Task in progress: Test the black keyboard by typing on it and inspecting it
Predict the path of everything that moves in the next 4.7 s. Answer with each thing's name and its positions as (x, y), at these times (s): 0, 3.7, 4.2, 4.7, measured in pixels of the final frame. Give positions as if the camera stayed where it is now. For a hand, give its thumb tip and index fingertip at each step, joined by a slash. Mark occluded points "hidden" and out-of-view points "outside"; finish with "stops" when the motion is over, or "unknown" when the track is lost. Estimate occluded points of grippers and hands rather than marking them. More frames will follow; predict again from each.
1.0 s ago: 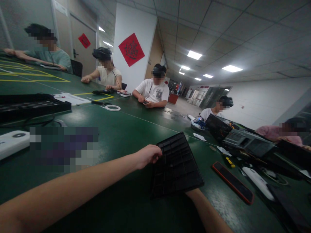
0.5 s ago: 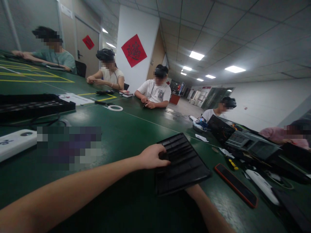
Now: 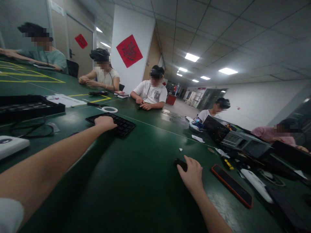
black keyboard: (113, 124) (166, 163) (103, 117) (93, 119)
black computer mouse: (182, 165) hidden (196, 164) (205, 172)
left hand: (123, 124)/(116, 125) (160, 164)/(158, 159) (107, 117)/(97, 120) (96, 118)/(88, 118)

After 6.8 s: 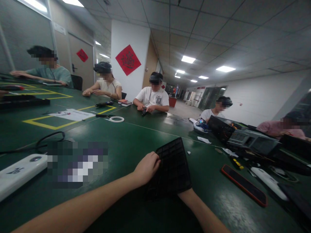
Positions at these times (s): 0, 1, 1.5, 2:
black keyboard: (170, 168) (152, 142) (107, 130) (110, 130)
black computer mouse: hidden (185, 162) (208, 169) (206, 169)
left hand: (160, 161)/(160, 163) (145, 143)/(143, 141) (112, 130)/(102, 131) (115, 129)/(107, 131)
right hand: (172, 168)/(170, 163) (184, 166)/(183, 158) (206, 170)/(208, 161) (205, 170)/(206, 164)

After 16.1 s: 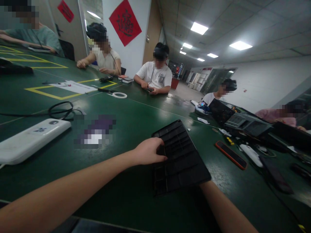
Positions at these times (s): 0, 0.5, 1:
black keyboard: (179, 157) (142, 128) (118, 109)

